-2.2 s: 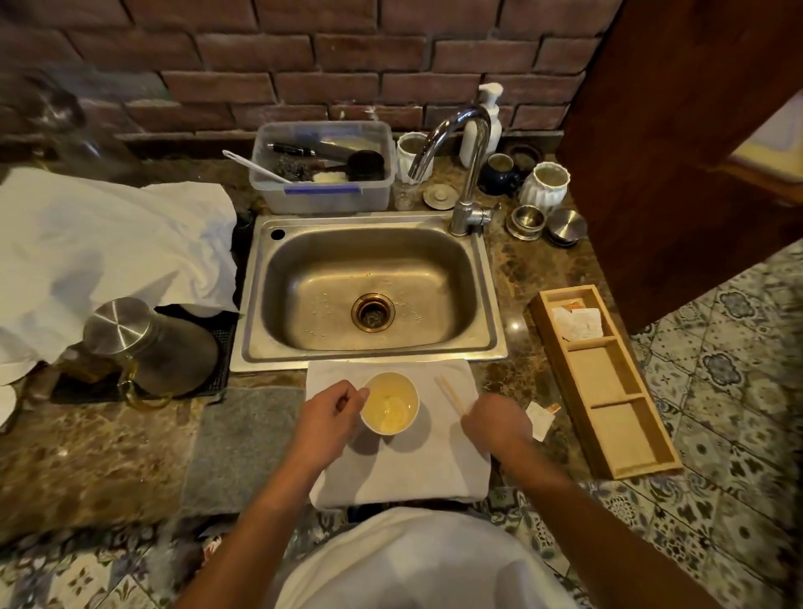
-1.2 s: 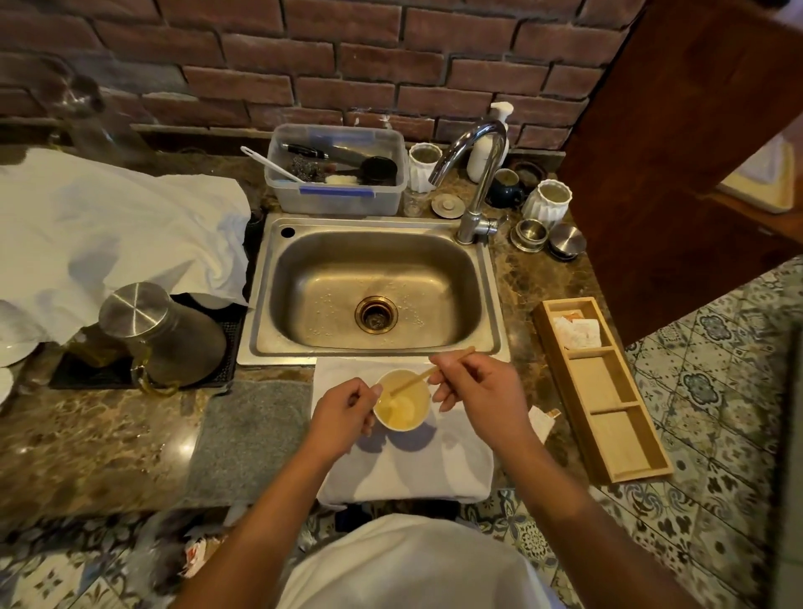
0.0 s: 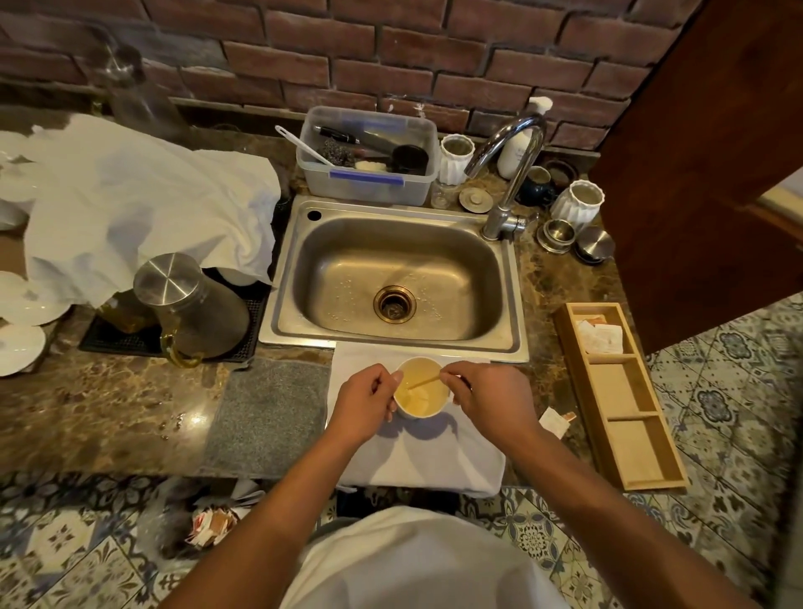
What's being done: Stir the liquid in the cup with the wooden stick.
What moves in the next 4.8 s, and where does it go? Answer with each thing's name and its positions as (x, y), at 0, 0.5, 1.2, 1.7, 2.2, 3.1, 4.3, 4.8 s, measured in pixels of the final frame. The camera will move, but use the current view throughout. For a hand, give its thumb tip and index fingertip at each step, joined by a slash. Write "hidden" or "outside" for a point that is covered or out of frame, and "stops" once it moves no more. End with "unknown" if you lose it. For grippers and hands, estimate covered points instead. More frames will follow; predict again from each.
right hand: (441, 371)/(439, 368) (423, 373)/(428, 369) (424, 389)/(433, 385) (408, 383)/(410, 381) (421, 377)/(430, 371) (429, 375)/(432, 354) (413, 368)/(417, 368) (431, 390)/(438, 389)

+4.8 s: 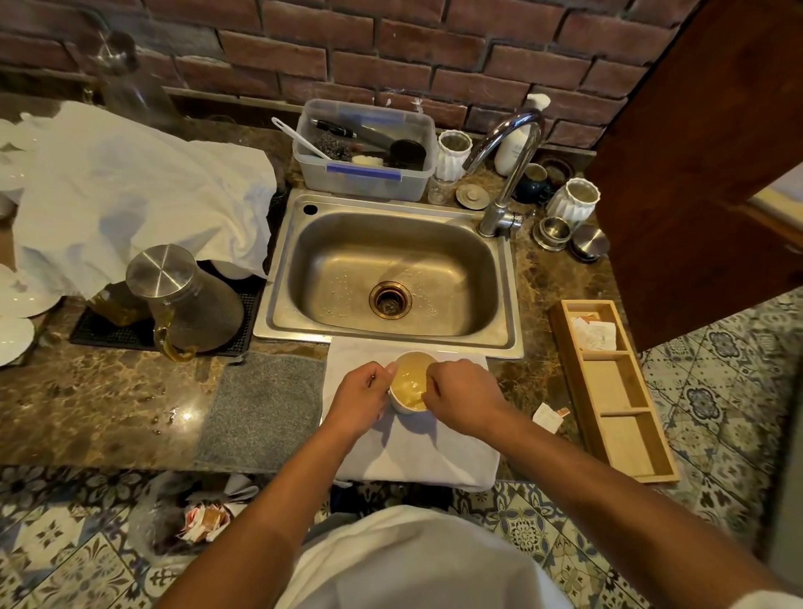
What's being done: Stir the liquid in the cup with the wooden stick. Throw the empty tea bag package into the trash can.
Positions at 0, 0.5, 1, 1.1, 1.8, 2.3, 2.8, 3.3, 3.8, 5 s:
wooden stir stick: (423, 388) (415, 377) (422, 374) (421, 375) (418, 378) (427, 382) (468, 382) (519, 381) (462, 399) (473, 404)
left hand: (394, 365)/(385, 392) (393, 364)/(384, 393) (392, 364)/(384, 393) (390, 365)/(385, 394) (393, 364)/(385, 394) (393, 365)/(385, 394) (390, 368)/(383, 397) (390, 367)/(386, 396) (390, 367)/(387, 396) (417, 340)/(397, 350)
right hand: (428, 384)/(434, 383) (416, 375)/(421, 365) (423, 369)/(426, 345) (414, 370)/(419, 350) (418, 377)/(421, 356) (449, 367)/(458, 379) (510, 375)/(515, 394) (523, 414)/(518, 419) (460, 428)/(468, 447) (483, 429)/(479, 449)

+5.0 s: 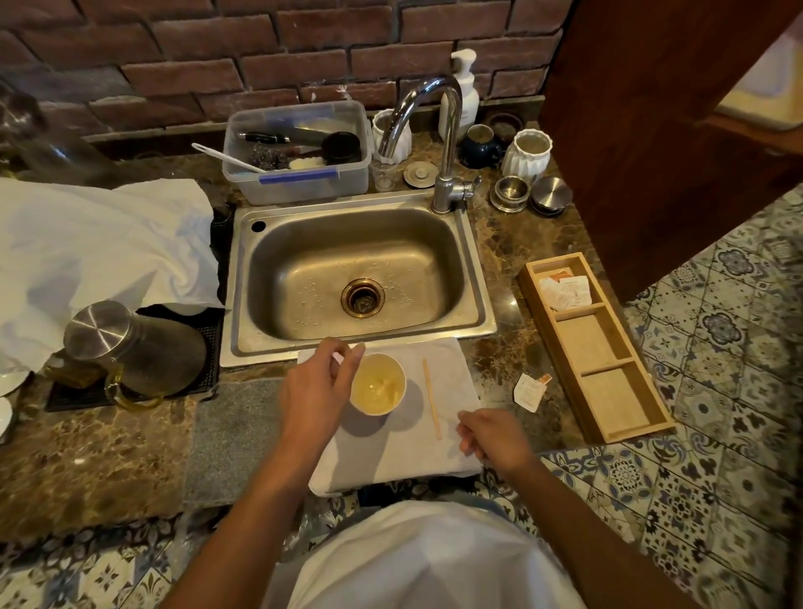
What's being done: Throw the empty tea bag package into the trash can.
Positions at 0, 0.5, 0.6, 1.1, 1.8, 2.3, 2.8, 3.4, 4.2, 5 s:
white empty tea bag package: (528, 393) (528, 393) (528, 393) (529, 385) (530, 392) (512, 373) (533, 356) (527, 341) (291, 504) outside
small orange torn wrapper strip: (545, 379) (545, 379) (545, 379) hidden hidden (538, 379) (563, 356) (545, 354) (357, 482) (112, 584)
left hand: (358, 346)/(347, 357) (517, 352)/(515, 320) (529, 360)/(527, 319) (530, 391)/(527, 359) (529, 388)/(522, 381) (512, 370)/(510, 364) (528, 351)/(535, 336) (517, 339)/(533, 328) (279, 510)/(304, 526) outside
right hand: (462, 415)/(459, 435) (540, 410)/(553, 387) (548, 402)/(557, 374) (556, 388)/(547, 374) (559, 388)/(555, 391) (547, 384)/(554, 390) (570, 373)/(573, 369) (543, 358)/(543, 353) (365, 498)/(367, 505) (131, 589)/(142, 589)

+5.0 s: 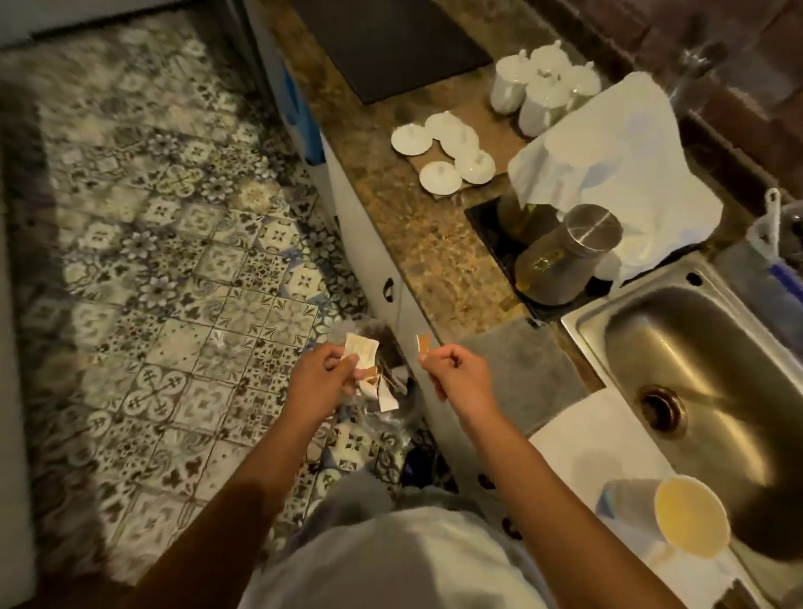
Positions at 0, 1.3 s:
small orange torn wrapper strip: (423, 344) (371, 366)
right hand: (420, 357)/(429, 369) (372, 367)/(373, 373)

